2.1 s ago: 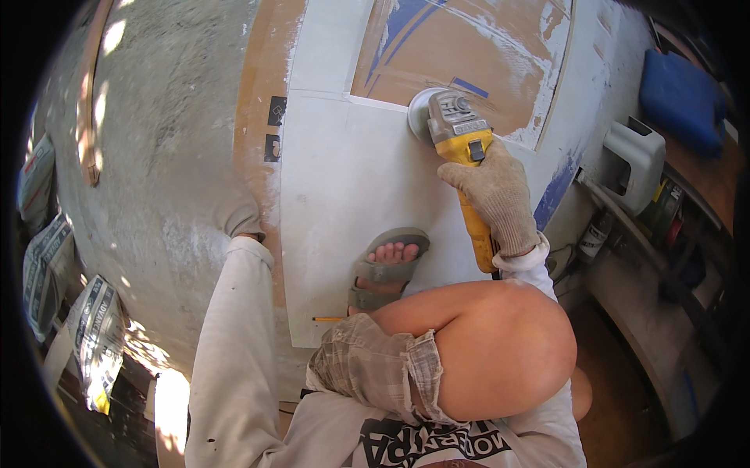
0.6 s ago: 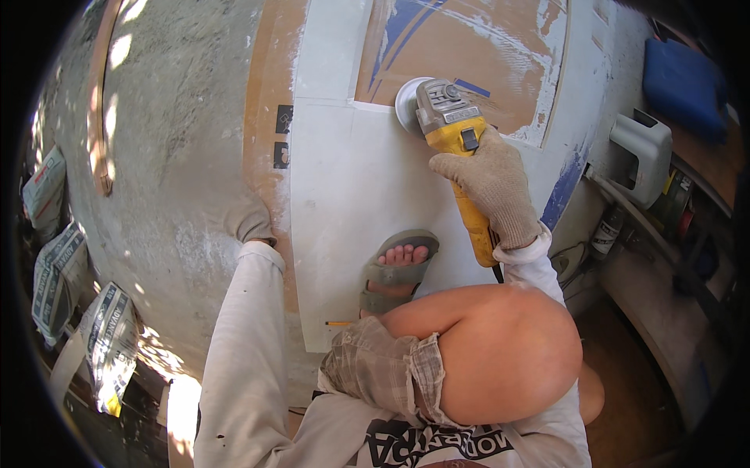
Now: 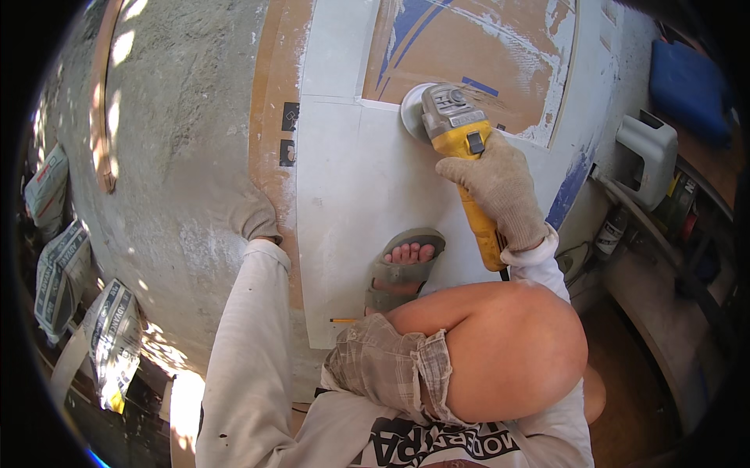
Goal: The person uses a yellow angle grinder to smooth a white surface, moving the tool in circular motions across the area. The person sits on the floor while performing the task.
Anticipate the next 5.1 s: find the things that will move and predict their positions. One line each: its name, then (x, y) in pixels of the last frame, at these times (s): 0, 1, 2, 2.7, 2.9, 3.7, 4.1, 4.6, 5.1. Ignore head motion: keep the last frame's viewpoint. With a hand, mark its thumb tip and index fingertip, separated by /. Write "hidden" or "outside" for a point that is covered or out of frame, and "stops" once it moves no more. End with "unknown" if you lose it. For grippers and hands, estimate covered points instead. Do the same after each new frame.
yellow angle grinder: (464, 146) (476, 153) (500, 161) (535, 169) (516, 164) (490, 156) (508, 162) (492, 156) (486, 157)
right hand: (443, 166)/(470, 153) (456, 171)/(483, 158) (485, 174)/(508, 167) (519, 176)/(534, 174) (499, 176)/(517, 169) (472, 173)/(498, 163) (491, 174)/(511, 171) (476, 172)/(497, 163) (471, 174)/(495, 164)

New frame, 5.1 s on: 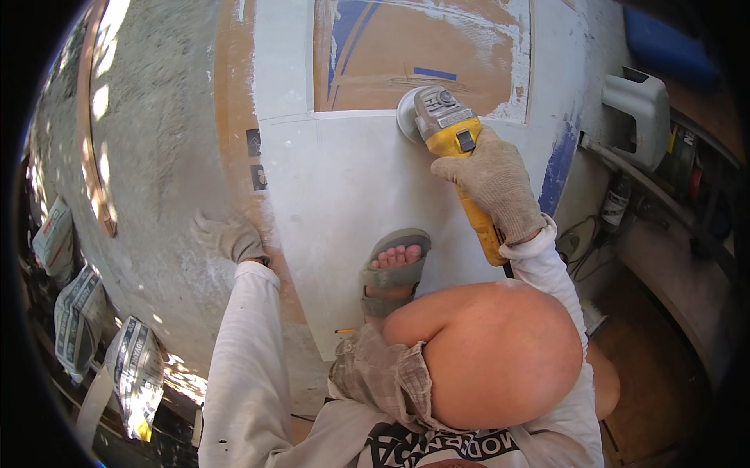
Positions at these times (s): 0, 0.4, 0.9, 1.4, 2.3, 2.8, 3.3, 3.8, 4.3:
yellow angle grinder: (455, 145) (485, 147) (518, 150) (539, 166) (490, 147) (512, 150) (534, 153) (497, 150) (488, 148)
right hand: (440, 166)/(468, 151) (469, 162)/(493, 154) (503, 162)/(525, 155) (520, 174)/(535, 164) (477, 169)/(501, 152) (499, 166)/(521, 155) (521, 166)/(538, 158) (486, 169)/(506, 150) (476, 169)/(502, 152)

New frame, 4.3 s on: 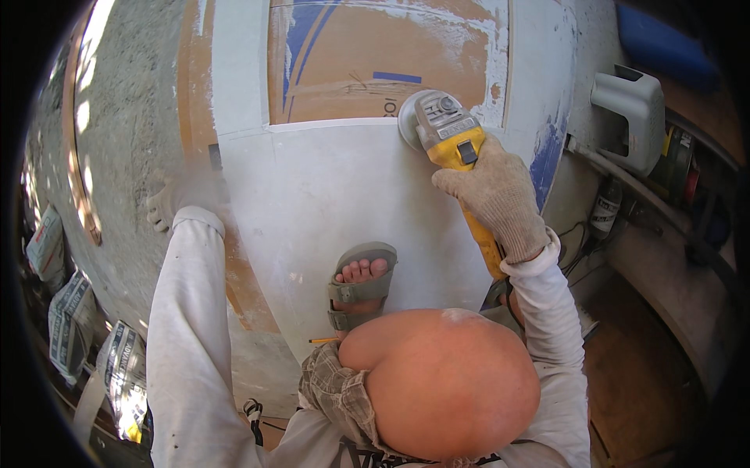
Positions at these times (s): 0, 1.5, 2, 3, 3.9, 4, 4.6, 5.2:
yellow angle grinder: (457, 156) (489, 156) (507, 158) (480, 158) (490, 160) (485, 160) (496, 160) (495, 170)
left hand: (202, 155)/(197, 169) (197, 153)/(189, 167) (196, 152)/(187, 167) (198, 151)/(187, 167) (193, 155)/(181, 171) (194, 155)/(181, 171) (193, 156)/(180, 174) (174, 172)/(155, 188)
right hand: (443, 179)/(474, 159) (475, 173)/(502, 161) (490, 171)/(513, 160) (467, 176)/(493, 160) (479, 176)/(504, 161) (475, 177)/(500, 159) (479, 174)/(505, 162) (475, 173)/(493, 159)

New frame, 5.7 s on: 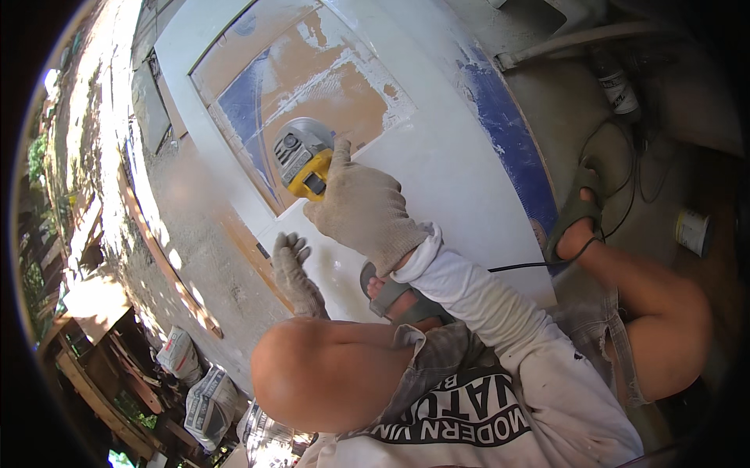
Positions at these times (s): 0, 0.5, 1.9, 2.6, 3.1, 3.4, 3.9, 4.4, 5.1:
yellow angle grinder: (316, 178) (302, 187) (406, 163) stops
left hand: (278, 250)/(277, 233) (302, 215)/(318, 197) (406, 150)/(411, 151) (409, 151)/(413, 152) (405, 152)/(408, 155) (412, 148)/(416, 152) (404, 151)/(406, 155) stops
right hand: (316, 210)/(354, 144) (315, 235)/(335, 164) (419, 236)/(444, 176) (422, 239)/(449, 177) (420, 240)/(445, 178) (426, 236)/(452, 175) stops

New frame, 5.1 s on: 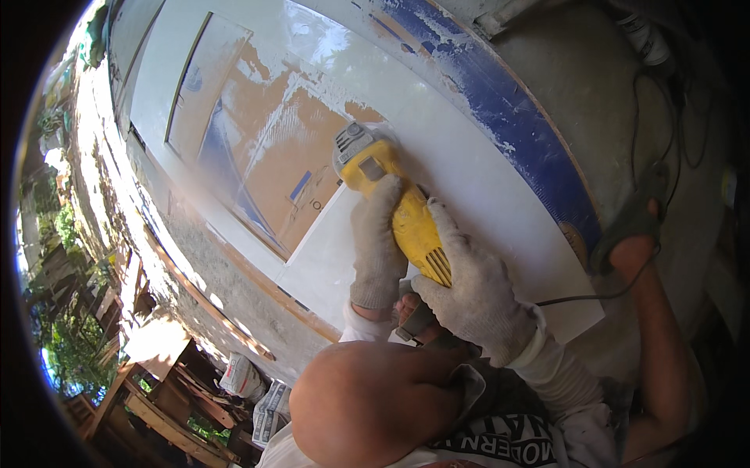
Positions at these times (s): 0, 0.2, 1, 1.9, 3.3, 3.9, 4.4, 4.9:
yellow angle grinder: (393, 195) (385, 200) (380, 203) (378, 203) (301, 238) (353, 208) (358, 227) (385, 208)
left hand: (381, 180)/(394, 174) (375, 182)/(389, 178) (368, 185)/(385, 181) (366, 185)/(386, 180) (258, 229)/(289, 199) (306, 202)/(339, 168) (340, 217)/(358, 196) (373, 198)/(395, 183)
right hand: (420, 281)/(440, 203) (414, 282)/(434, 205) (412, 280)/(428, 203) (409, 281)/(426, 204) (480, 292)/(460, 254) (723, 143)/(717, 107) (501, 302)/(493, 218) (418, 288)/(438, 203)

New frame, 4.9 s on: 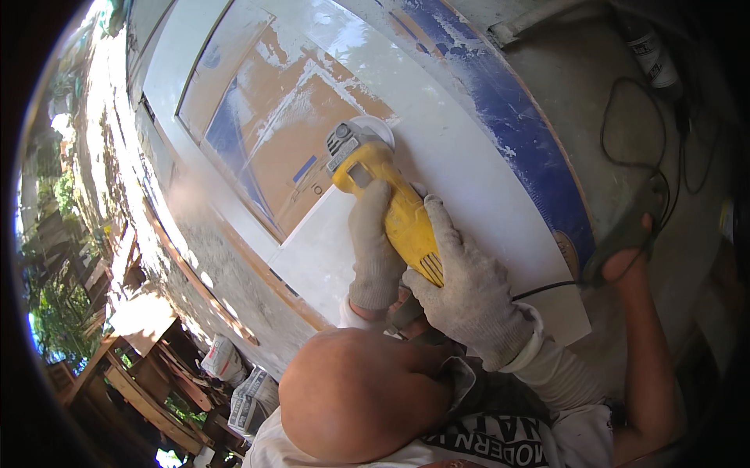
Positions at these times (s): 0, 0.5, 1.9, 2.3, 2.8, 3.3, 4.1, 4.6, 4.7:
yellow angle grinder: (384, 197) (394, 183) (380, 196) (377, 200) (373, 204) (367, 208) (354, 218) (330, 239) (334, 233)
left hand: (375, 185)/(397, 175) (384, 167)/(402, 165) (371, 180)/(388, 179) (371, 188)/(387, 185) (368, 191)/(384, 190) (356, 193)/(374, 192) (344, 203)/(364, 200) (323, 229)/(343, 220) (326, 223)/(348, 214)
right hand: (409, 278)/(437, 196) (415, 267)/(447, 194) (400, 271)/(426, 199) (401, 276)/(424, 207) (396, 278)/(421, 210) (388, 282)/(413, 212) (381, 288)/(402, 222) (368, 306)/(378, 235) (370, 303)/(383, 231)

